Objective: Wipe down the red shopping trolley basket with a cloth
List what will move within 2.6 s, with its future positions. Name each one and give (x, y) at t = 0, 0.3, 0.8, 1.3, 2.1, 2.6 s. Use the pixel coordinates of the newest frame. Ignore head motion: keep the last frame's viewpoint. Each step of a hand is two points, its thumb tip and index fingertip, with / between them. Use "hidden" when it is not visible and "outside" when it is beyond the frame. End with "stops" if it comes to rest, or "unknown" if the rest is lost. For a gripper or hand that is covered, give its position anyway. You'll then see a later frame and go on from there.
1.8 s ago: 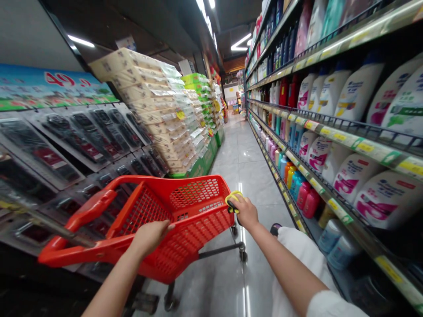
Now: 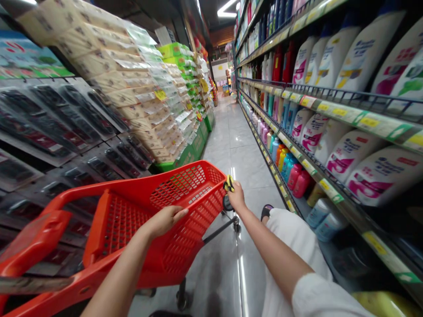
yellow and grey cloth: (229, 188) (229, 190) (204, 203) (231, 192) (229, 197) (231, 193)
right hand: (228, 191)/(223, 185) (228, 192)/(225, 187) (201, 213)/(195, 205) (230, 194)/(230, 184) (229, 200)/(224, 196) (230, 197)/(229, 190)

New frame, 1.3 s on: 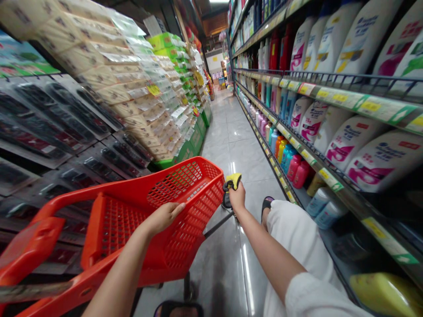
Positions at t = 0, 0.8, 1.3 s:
right hand: (230, 188)/(230, 179) (230, 194)/(225, 190) (231, 191)/(229, 185)

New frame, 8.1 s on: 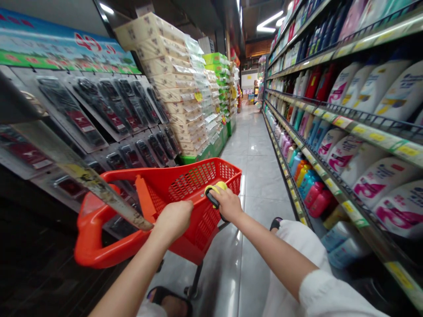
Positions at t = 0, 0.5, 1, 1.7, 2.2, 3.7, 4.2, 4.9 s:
red shopping trolley: (187, 201) (181, 203) (167, 211) (163, 215) (170, 204) (166, 204) (174, 201) (174, 203)
yellow and grey cloth: (215, 192) (237, 180) (168, 221) (175, 216) (235, 183) (217, 198) (193, 220) (216, 198)
left hand: (184, 211)/(188, 214) (170, 214)/(182, 206) (66, 200)/(127, 200) (88, 193)/(126, 206) (115, 181)/(144, 195) (120, 177)/(147, 195) (128, 175)/(155, 191) (133, 171)/(159, 191)
right hand: (220, 201)/(209, 192) (240, 181)/(234, 173) (170, 235)/(159, 214) (183, 234)/(162, 214) (238, 187)/(235, 177) (219, 204)/(213, 193) (193, 225)/(184, 222) (219, 208)/(211, 204)

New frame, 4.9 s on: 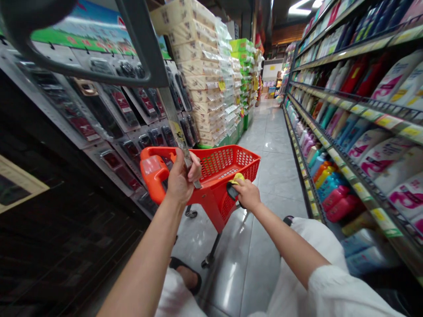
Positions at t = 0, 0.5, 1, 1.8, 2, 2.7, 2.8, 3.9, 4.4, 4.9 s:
red shopping trolley: (211, 179) (219, 178) (220, 173) (223, 170) (221, 172) stops
yellow and grey cloth: (235, 185) (225, 213) (231, 209) (238, 203) (229, 217) (214, 181) (217, 178) hidden (232, 219) (219, 200)
left hand: (179, 145)/(199, 166) (181, 145)/(200, 165) (182, 144)/(201, 163) (189, 142)/(206, 162) (189, 142)/(205, 162) (185, 144)/(204, 158) (185, 144)/(204, 158) (186, 141)/(202, 162) (188, 142)/(205, 162) (190, 145)/(206, 160)
right hand: (238, 195)/(230, 190) (229, 222)/(218, 211) unknown

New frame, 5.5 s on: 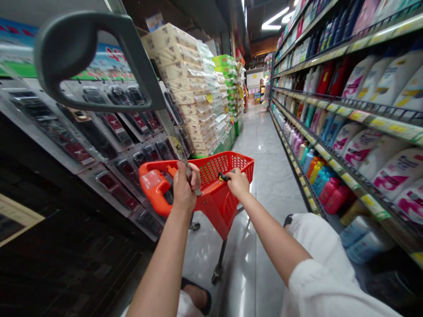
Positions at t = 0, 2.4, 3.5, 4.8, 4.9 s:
red shopping trolley: (213, 183) (223, 177) (219, 182) (215, 190) (214, 189)
yellow and grey cloth: (225, 178) (232, 216) (234, 210) (218, 187) (211, 190)
right hand: (228, 182)/(221, 180) (233, 213)/(234, 212) (234, 196)/(236, 196) (220, 195)/(209, 187) (215, 201)/(202, 190)

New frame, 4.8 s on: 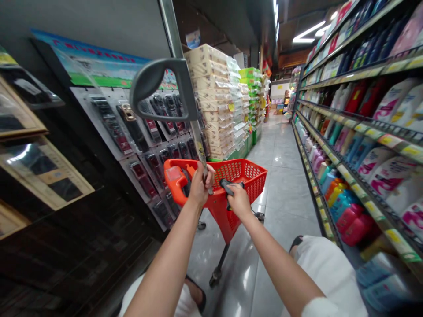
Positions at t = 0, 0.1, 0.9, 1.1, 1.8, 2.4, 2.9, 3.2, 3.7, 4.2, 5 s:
red shopping trolley: (226, 189) (225, 188) (215, 195) (214, 198) (211, 204) (212, 204) (212, 204) (213, 204) (212, 202) (216, 199) (221, 192)
yellow and grey cloth: (229, 188) (221, 190) (187, 127) (193, 168) (179, 110) (110, 89) (130, 113) (147, 114) (180, 116) (202, 185) (232, 184)
left hand: (199, 161)/(214, 171) (197, 161)/(213, 171) (182, 167)/(205, 165) (180, 167)/(201, 164) (197, 170)/(205, 166) (198, 169)/(206, 165) (196, 169)/(205, 166) (198, 170)/(206, 166) (184, 166)/(208, 165) (186, 164)/(206, 169) (189, 180)/(195, 182)
right hand: (229, 196)/(220, 187) (224, 200)/(214, 189) (189, 142)/(182, 135) (198, 176)/(190, 172) (183, 129)/(169, 114) (121, 96)/(127, 98) (147, 134)/(134, 135) (166, 123)/(148, 122) (192, 136)/(175, 123) (208, 195)/(196, 196) (233, 198)/(223, 186)

